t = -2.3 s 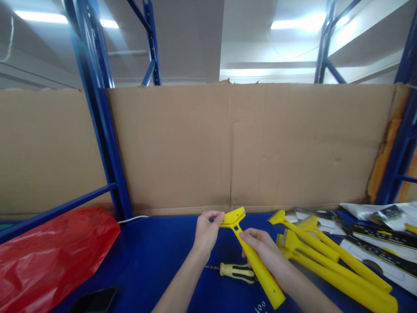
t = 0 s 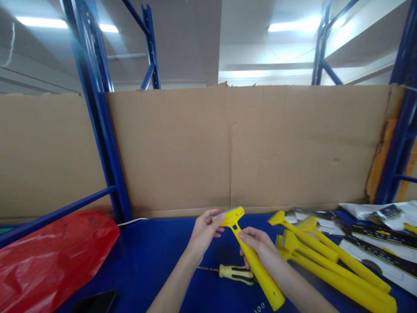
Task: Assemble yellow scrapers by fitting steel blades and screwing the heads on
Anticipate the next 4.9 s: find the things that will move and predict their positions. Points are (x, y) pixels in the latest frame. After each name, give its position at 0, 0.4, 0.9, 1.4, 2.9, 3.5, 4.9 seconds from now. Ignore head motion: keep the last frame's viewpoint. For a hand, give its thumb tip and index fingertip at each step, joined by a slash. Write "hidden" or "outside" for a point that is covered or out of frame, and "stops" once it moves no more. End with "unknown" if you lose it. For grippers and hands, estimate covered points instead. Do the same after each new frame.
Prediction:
yellow scraper with steel blade: (253, 259) (255, 256) (256, 250) (256, 251) (252, 259) (255, 259) (218, 200)
yellow blade clamp plate: (231, 216) (232, 214) (238, 210) (237, 211) (229, 217) (228, 216) hidden
left hand: (226, 214)/(221, 211) (215, 211)/(213, 212) outside/(261, 308) (253, 306)/(263, 309) (218, 218)/(217, 221) (219, 219)/(218, 213) (221, 227)/(221, 225)
right hand: (237, 230)/(240, 239) (239, 227)/(242, 236) (244, 222)/(247, 231) (243, 224)/(247, 232) (234, 233)/(238, 240) (238, 228)/(241, 236) (251, 302)/(251, 308)

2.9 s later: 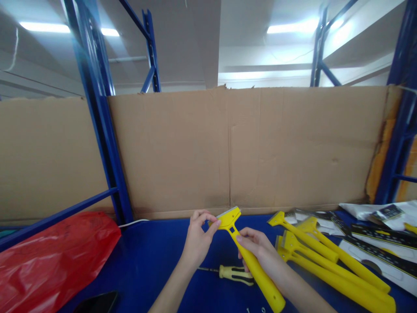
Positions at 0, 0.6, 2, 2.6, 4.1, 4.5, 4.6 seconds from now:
yellow scraper with steel blade: (251, 260) (254, 260) (218, 201) (218, 205) (230, 208) stops
left hand: (218, 219)/(217, 222) (219, 220)/(218, 214) (222, 228)/(222, 226) (229, 235)/(228, 230) (247, 244)/(239, 239) stops
right hand: (234, 233)/(238, 240) (237, 229)/(241, 237) (251, 302)/(251, 308) (239, 286)/(240, 297) (240, 240)/(232, 241) (238, 242)/(234, 248) (238, 242)/(234, 248)

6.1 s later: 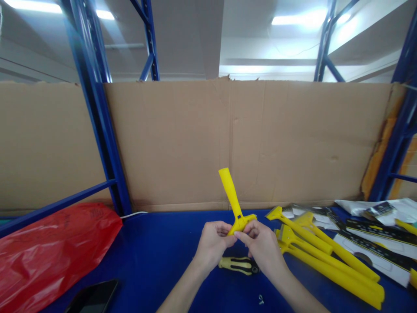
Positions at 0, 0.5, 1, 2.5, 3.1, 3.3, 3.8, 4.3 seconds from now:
yellow scraper with steel blade: (233, 200) (222, 201) (220, 205) (196, 197) (200, 198) (200, 198) (205, 198) (197, 198)
yellow and black screwdriver: (233, 264) (233, 264) (233, 264) (239, 229) (238, 232) (239, 232) (237, 230) (233, 231)
left hand: (243, 239)/(237, 232) (235, 233)/(233, 227) (234, 231)/(231, 228) (213, 221)/(207, 219) (216, 224)/(210, 221) (215, 224)/(210, 221) (212, 226)/(210, 224) (207, 221)/(204, 220)
right hand: (238, 230)/(245, 235) (243, 218)/(248, 226) (235, 241)/(244, 203) (241, 232)/(238, 228) (241, 234)/(236, 230) (244, 237)/(236, 232) (244, 227)/(240, 214) (243, 236)/(240, 213)

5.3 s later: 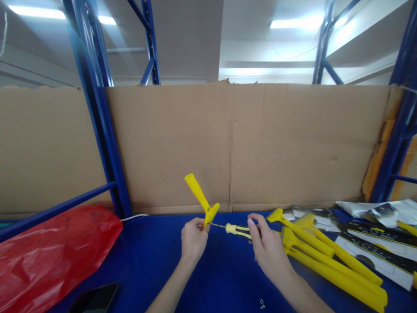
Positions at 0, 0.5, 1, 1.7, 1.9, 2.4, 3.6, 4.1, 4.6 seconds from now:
yellow scraper with steel blade: (202, 199) (198, 199) (202, 200) (201, 200) (200, 200) (202, 198) (201, 197) (196, 194) (233, 216)
yellow and black screwdriver: (237, 230) (235, 228) (236, 232) (236, 231) (235, 231) (239, 230) (236, 232) (233, 232) (233, 243)
left hand: (207, 225)/(207, 224) (204, 225)/(205, 224) (206, 226)/(207, 225) (206, 226)/(208, 224) (207, 225)/(208, 224) (207, 226)/(209, 224) (205, 224)/(207, 223) (200, 218)/(201, 218) (203, 218)/(207, 215)
right hand: (248, 221)/(245, 216) (245, 230)/(243, 212) (247, 224)/(244, 217) (247, 226)/(247, 209) (247, 225)/(246, 212) (248, 222)/(252, 206) (241, 229)/(239, 232) (241, 226)/(236, 228) (238, 252)/(233, 243)

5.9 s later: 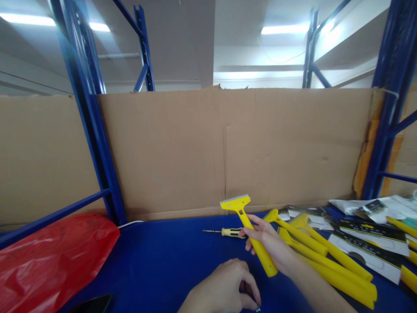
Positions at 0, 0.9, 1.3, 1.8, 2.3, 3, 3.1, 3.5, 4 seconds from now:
yellow scraper with steel blade: (252, 234) (240, 246) (242, 250) (246, 254) (247, 253) (192, 207) (194, 207) (217, 214) (221, 214)
yellow blade clamp plate: (235, 203) (218, 223) (217, 223) (221, 220) (220, 224) hidden hidden hidden hidden
left hand: (255, 308)/(264, 307) (219, 223)/(219, 224) (220, 223)/(212, 217) (212, 236)/(227, 220) (208, 234)/(226, 220) (209, 222)/(208, 222) (210, 223)/(211, 222) (233, 236)/(236, 232) (236, 237)/(238, 235)
right hand: (242, 228)/(240, 216) (236, 250)/(224, 231) (233, 257)/(223, 232) (233, 253)/(224, 232) (234, 228)/(226, 243) (257, 306)/(258, 308) (248, 292)/(250, 297) (236, 234)/(234, 244) (239, 232)/(238, 243)

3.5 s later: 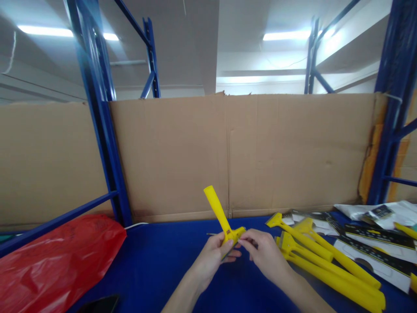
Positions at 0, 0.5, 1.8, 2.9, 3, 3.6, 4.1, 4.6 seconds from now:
yellow scraper with steel blade: (221, 217) (225, 217) (208, 213) (196, 214) (196, 214) (198, 214) (194, 211) (200, 211)
yellow and black screwdriver: (212, 234) (212, 234) (237, 236) (237, 240) (237, 240) (234, 236) (230, 239) (238, 238)
left hand: (238, 239)/(240, 236) (241, 240)/(242, 238) (225, 234)/(225, 229) (209, 234)/(208, 229) (209, 234)/(208, 229) (208, 234)/(208, 229) stops
right hand: (240, 238)/(239, 247) (243, 236)/(242, 246) (246, 245)/(238, 232) (242, 241)/(236, 239) (242, 242)/(235, 240) (243, 239)/(239, 223) (240, 243)/(237, 232) (247, 230)/(247, 224)

